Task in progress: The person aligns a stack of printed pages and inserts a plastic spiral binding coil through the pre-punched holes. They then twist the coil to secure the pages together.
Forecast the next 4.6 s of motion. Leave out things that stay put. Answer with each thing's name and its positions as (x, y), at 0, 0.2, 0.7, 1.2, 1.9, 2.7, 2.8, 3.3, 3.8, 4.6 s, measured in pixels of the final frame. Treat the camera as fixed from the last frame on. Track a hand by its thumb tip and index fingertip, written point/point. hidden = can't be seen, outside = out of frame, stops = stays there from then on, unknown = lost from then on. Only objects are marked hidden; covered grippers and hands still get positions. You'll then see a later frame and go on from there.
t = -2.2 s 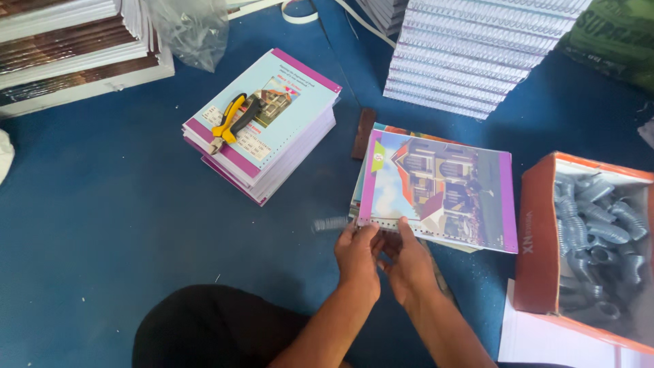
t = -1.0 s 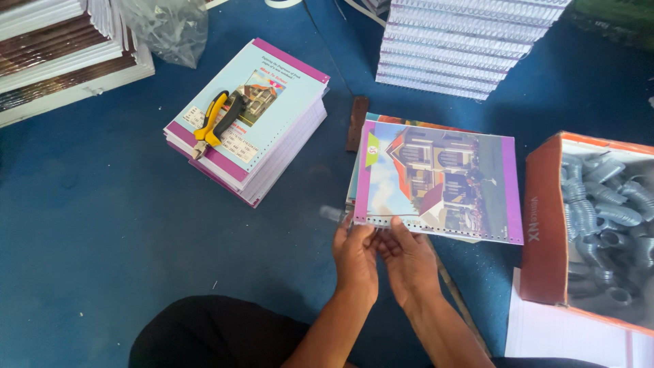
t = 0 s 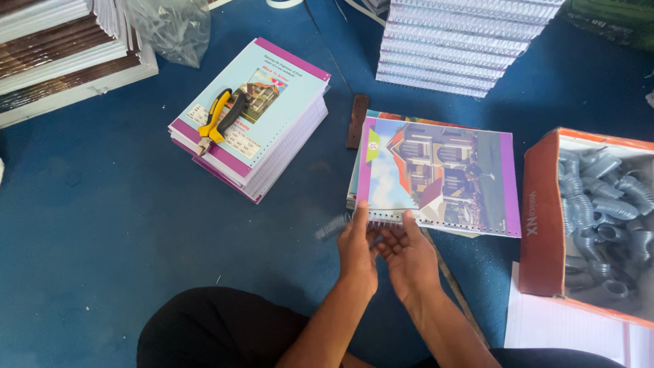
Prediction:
left hand: (362, 208)/(373, 212) (361, 216)/(364, 205) (363, 217)/(359, 204) (366, 209)/(366, 216) (362, 216)/(358, 211) (368, 212)/(363, 214) (367, 217)/(359, 210) stops
right hand: (411, 213)/(394, 216) (412, 211)/(394, 215) (410, 221)/(393, 217) (396, 223)/(396, 209) (394, 215)/(392, 213) (414, 219)/(394, 217) (413, 217)/(389, 219) (415, 214)/(393, 220) (415, 217)/(396, 215) (402, 213)/(398, 210)

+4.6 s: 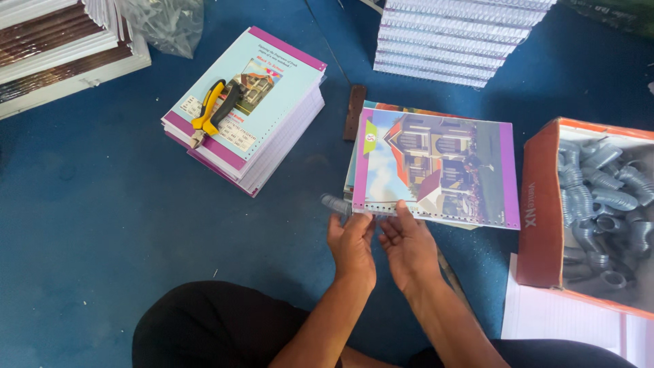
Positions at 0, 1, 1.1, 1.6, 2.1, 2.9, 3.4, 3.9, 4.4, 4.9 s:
left hand: (366, 211)/(355, 202) (364, 198)/(361, 201) (365, 200)/(360, 193) (361, 195)/(359, 196) (370, 201)/(359, 204) (364, 193)/(364, 201) (356, 197)/(358, 198) (357, 190)/(358, 194) (365, 191)/(362, 196) (364, 194)/(364, 198)
right hand: (402, 206)/(397, 203) (399, 213)/(388, 209) (398, 213)/(388, 210) (404, 212)/(390, 209) (416, 207)/(398, 207) (404, 210)/(401, 196) (406, 210)/(400, 206) (404, 208)/(400, 200) (398, 213)/(397, 207) (398, 209)/(399, 203)

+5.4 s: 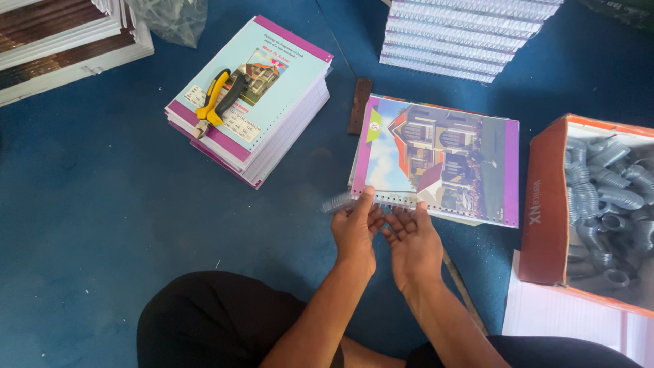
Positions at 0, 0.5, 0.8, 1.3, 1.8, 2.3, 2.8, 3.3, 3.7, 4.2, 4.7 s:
left hand: (369, 189)/(371, 196) (368, 193)/(358, 197) (362, 196)/(358, 194) (364, 199)/(359, 190) (368, 198)/(359, 189) (373, 198)/(359, 184) (374, 196)/(360, 190) (374, 194)/(360, 194) (369, 194)/(364, 193) (368, 196)/(363, 187) (363, 193)/(353, 188)
right hand: (426, 205)/(404, 203) (425, 203)/(407, 198) (424, 195)/(401, 200) (422, 205)/(405, 201) (426, 201)/(400, 206) (417, 200)/(403, 205) (404, 203)/(401, 198) (405, 202)/(398, 199) (412, 198)/(399, 205) (426, 206)/(407, 202) (426, 205)/(404, 206)

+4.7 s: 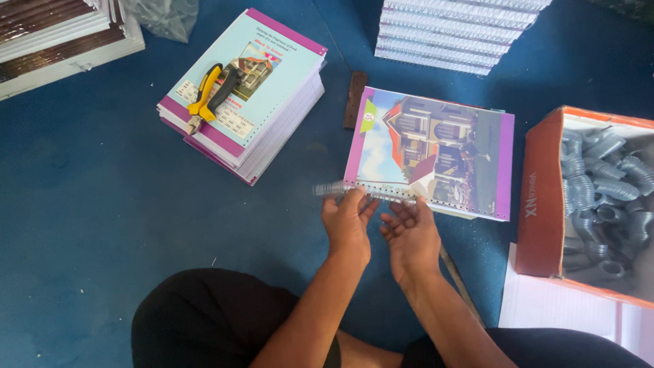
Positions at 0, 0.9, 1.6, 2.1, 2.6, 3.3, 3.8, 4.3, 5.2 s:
left hand: (360, 188)/(350, 183) (361, 183)/(360, 187) (366, 190)/(347, 186) (366, 188)/(349, 188) (368, 186)/(358, 189) (373, 195)/(366, 185) (371, 188)/(361, 189) (372, 186)/(362, 189) (361, 184)/(351, 190)
right hand: (423, 200)/(401, 200) (408, 197)/(407, 189) (402, 194)/(395, 190) (400, 199)/(397, 192) (404, 198)/(399, 195) (433, 198)/(409, 201) (434, 199)/(414, 194) (411, 203)/(411, 187) (403, 204)/(405, 193)

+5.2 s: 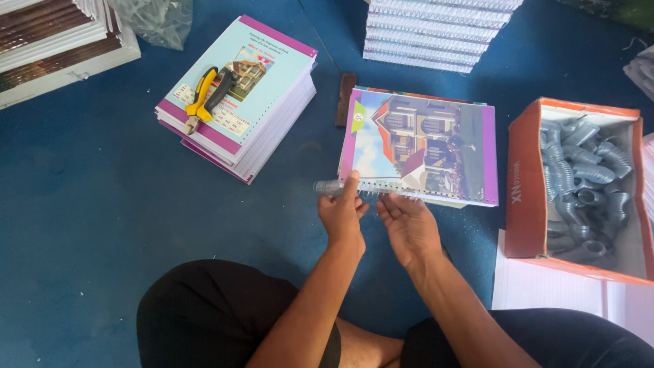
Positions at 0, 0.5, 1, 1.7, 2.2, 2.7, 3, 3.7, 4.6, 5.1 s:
left hand: (356, 176)/(346, 183) (354, 176)/(352, 182) (356, 178)/(353, 186) (365, 185)/(350, 182) (366, 181)/(354, 179) (371, 183)/(356, 185) (371, 187)/(363, 178) (366, 180)/(358, 182) stops
right hand: (396, 194)/(398, 185) (399, 190)/(388, 189) (425, 187)/(399, 194) (431, 190)/(406, 190) (410, 186)/(401, 182) (403, 193)/(398, 187) (405, 186)/(394, 191) (398, 192)/(400, 185) (403, 190)/(396, 186) (404, 191)/(399, 185)

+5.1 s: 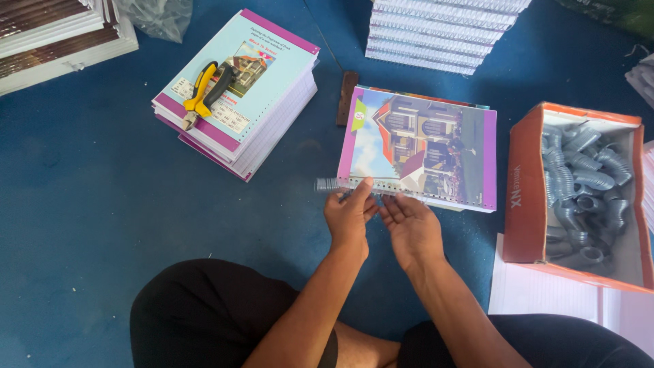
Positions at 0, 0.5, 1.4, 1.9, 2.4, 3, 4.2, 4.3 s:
left hand: (368, 182)/(356, 185) (364, 177)/(355, 187) (367, 182)/(361, 181) (357, 185)/(359, 183) (366, 179)/(365, 181) (360, 179)/(360, 181) (375, 181)/(374, 184) (374, 178)/(372, 188)
right hand: (404, 193)/(399, 187) (407, 194)/(400, 189) (429, 194)/(408, 193) (432, 189)/(410, 197) (415, 191)/(406, 194) (414, 187)/(403, 193) (413, 197)/(405, 191) (412, 196)/(404, 194)

